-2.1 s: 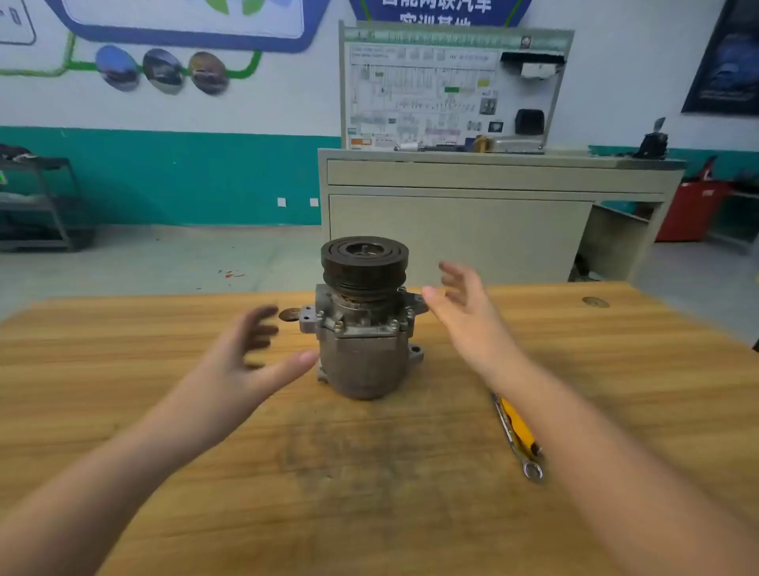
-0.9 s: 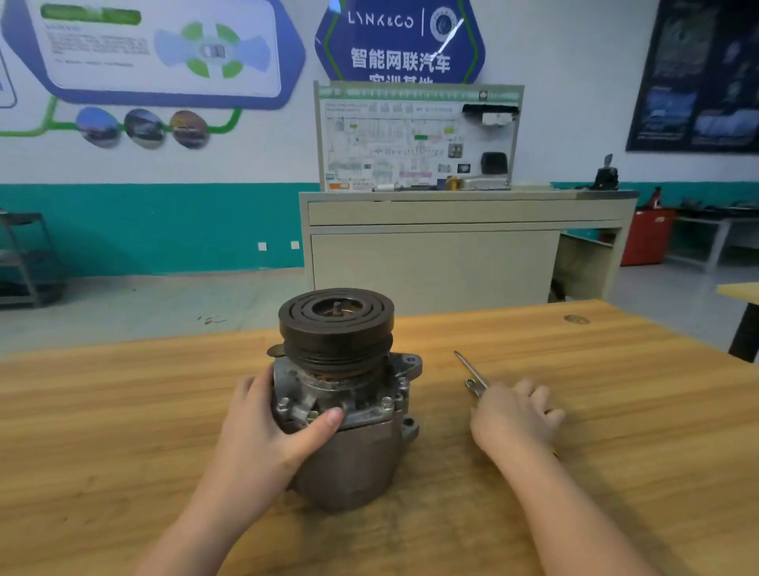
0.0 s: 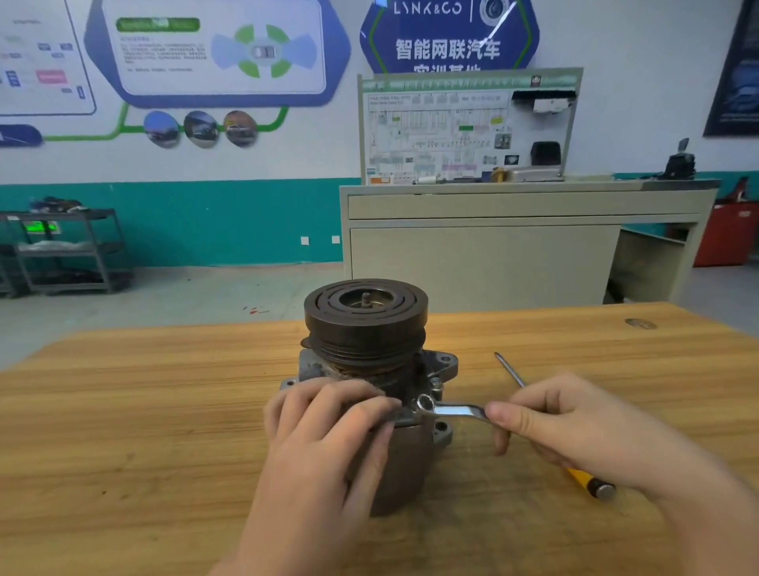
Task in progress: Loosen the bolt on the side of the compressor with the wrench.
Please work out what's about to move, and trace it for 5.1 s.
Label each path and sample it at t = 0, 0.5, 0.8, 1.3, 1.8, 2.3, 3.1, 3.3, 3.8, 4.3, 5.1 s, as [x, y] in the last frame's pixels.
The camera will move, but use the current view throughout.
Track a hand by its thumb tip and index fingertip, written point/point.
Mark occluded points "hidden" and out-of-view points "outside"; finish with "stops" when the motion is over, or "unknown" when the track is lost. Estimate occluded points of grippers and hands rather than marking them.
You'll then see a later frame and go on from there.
grey metal compressor with dark pulley: [369, 398] [365, 395] [363, 398] [356, 406] [358, 403] [358, 402] [353, 405] [346, 404] [348, 403] [341, 402] [339, 403]
silver offset ring wrench: [534, 422] [548, 404] [564, 423] [583, 478] [500, 361] [553, 406] [508, 357] [490, 339] [513, 441] [413, 506] [515, 391]
small steel bolt: [423, 406] [419, 406] [417, 405] [412, 405] [431, 389] [419, 384] [424, 383] [406, 394] [393, 395] [381, 403] [387, 398]
left hand: [390, 420]/[397, 398] [416, 437]/[423, 391] [416, 430]/[421, 393] [351, 410]/[288, 319] [371, 429]/[327, 341] [404, 419]/[310, 363] [382, 418]/[300, 355] [364, 423]/[295, 346] [370, 420]/[295, 353] [356, 418]/[303, 344] [353, 434]/[291, 342]
right hand: [490, 410]/[488, 452] [449, 378]/[507, 436] [497, 396]/[530, 390] [573, 385]/[477, 429] [494, 319]/[477, 351] [480, 344]/[484, 401] [493, 319]/[484, 333] [502, 319]/[490, 325] [465, 390]/[446, 382] [395, 438]/[392, 419] [474, 347]/[458, 359]

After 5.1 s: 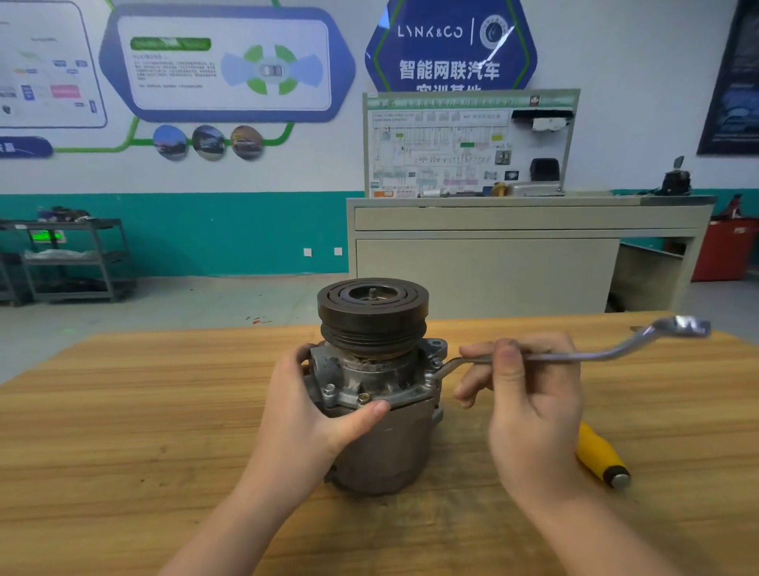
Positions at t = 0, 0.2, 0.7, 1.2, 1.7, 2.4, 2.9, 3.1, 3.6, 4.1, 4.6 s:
silver offset ring wrench: [557, 357] [483, 433] [530, 338] [447, 461] [524, 329] [565, 374] [546, 333] [548, 377] [500, 349] [539, 381] [499, 345]
right hand: [507, 333]/[493, 344] [442, 393]/[433, 387] [528, 322]/[511, 322] [420, 409]/[421, 401] [523, 312]/[504, 318] [534, 343]/[517, 352] [523, 311]/[512, 327] [479, 347]/[464, 362] [500, 331]/[494, 336] [469, 354]/[452, 359] [499, 329]/[489, 336]

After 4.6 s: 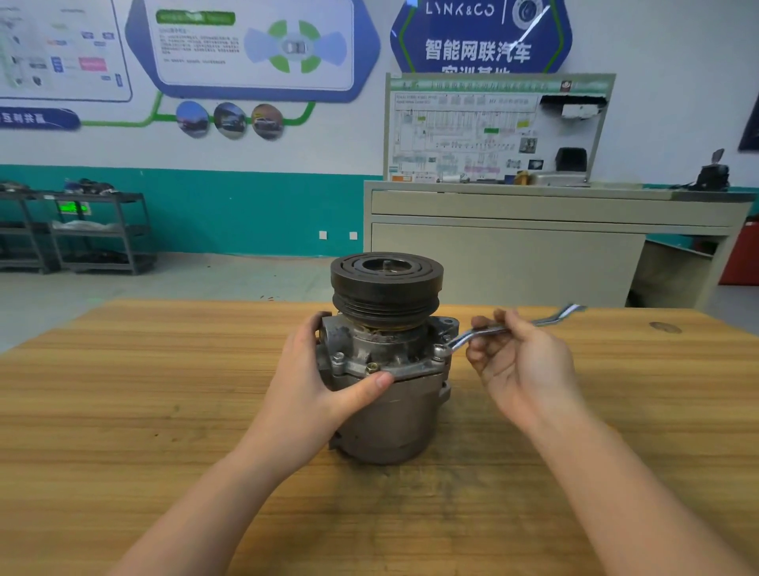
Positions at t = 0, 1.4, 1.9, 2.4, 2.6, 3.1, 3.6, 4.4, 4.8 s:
silver offset ring wrench: [512, 327] [532, 318] [551, 354] [565, 347] [574, 333] [567, 391] [474, 400] [572, 311] [572, 352]
right hand: [514, 311]/[504, 316] [519, 302]/[517, 302] [470, 327]/[461, 330] [509, 313]/[508, 308] [543, 294]/[541, 305] [475, 307]/[453, 334] [426, 317]/[430, 348] [551, 283]/[539, 292] [497, 321]/[472, 330]

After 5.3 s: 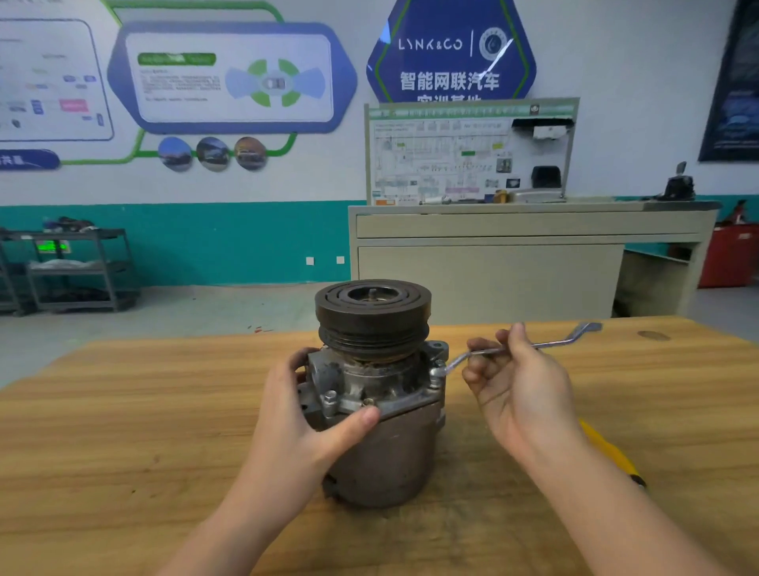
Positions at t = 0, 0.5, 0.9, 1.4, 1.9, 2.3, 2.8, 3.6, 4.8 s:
silver offset ring wrench: [518, 348] [498, 397] [494, 395] [491, 409] [492, 396] [492, 404] [484, 402] [496, 413] [498, 409]
right hand: [520, 325]/[502, 334] [435, 357]/[442, 363] [422, 376]/[422, 375] [422, 381]/[424, 378] [422, 374]/[434, 379] [423, 380]/[422, 367] [419, 381]/[434, 380] [428, 378]/[424, 373] [427, 373]/[430, 373]

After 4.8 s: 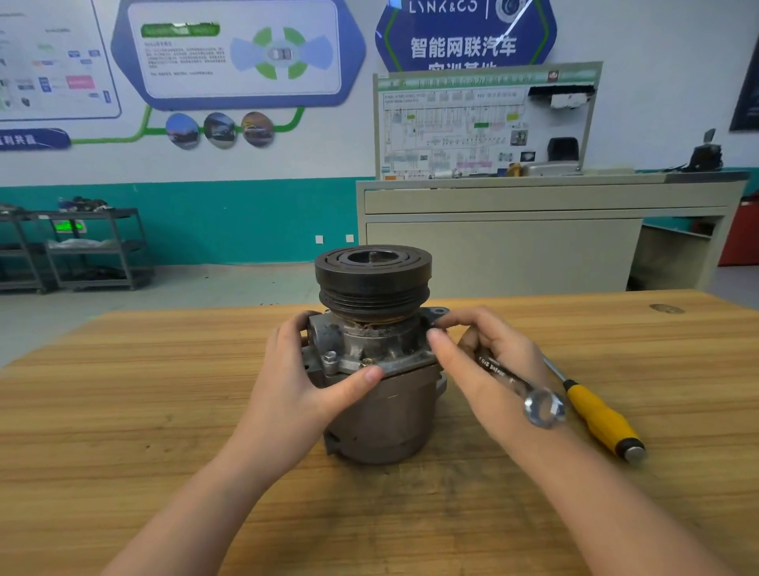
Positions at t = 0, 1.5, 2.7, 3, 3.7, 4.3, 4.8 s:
silver offset ring wrench: [497, 369] [467, 350] [483, 338] [476, 337] [479, 349] [484, 345] [483, 343]

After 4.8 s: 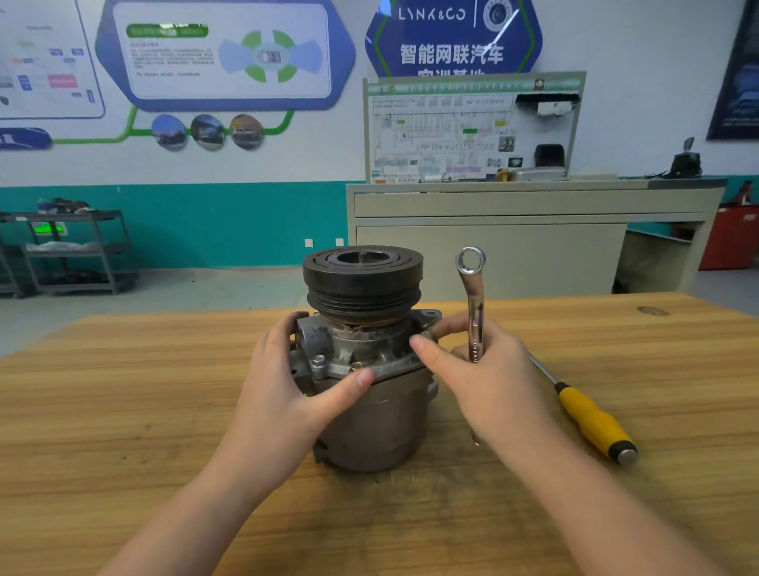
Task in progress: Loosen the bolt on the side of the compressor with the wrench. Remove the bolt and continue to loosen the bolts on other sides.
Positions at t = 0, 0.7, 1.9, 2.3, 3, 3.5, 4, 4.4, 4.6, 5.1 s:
grey metal compressor with dark pulley: [366, 361] [367, 360] [354, 361] [354, 361] [351, 363] [350, 363] [351, 364] [351, 360] [352, 363] [364, 362]
silver offset ring wrench: [476, 344] [475, 345] [469, 332] [492, 335] [398, 462] [375, 488] [353, 513] [433, 474] [501, 440] [573, 339]
small steel bolt: [425, 337] [423, 334] hidden hidden [116, 448] stops
left hand: [376, 377]/[309, 303] [375, 381]/[311, 307] [150, 370]/[148, 400] [145, 428]/[139, 438] [363, 401]/[330, 307] [373, 403]/[313, 319] [371, 407]/[321, 324] [370, 401]/[318, 319] [365, 396]/[313, 323] [394, 407]/[345, 333]
right hand: [416, 334]/[430, 339] [414, 333]/[424, 337] [472, 288]/[449, 308] [487, 302]/[504, 308] [319, 410]/[344, 402] unknown

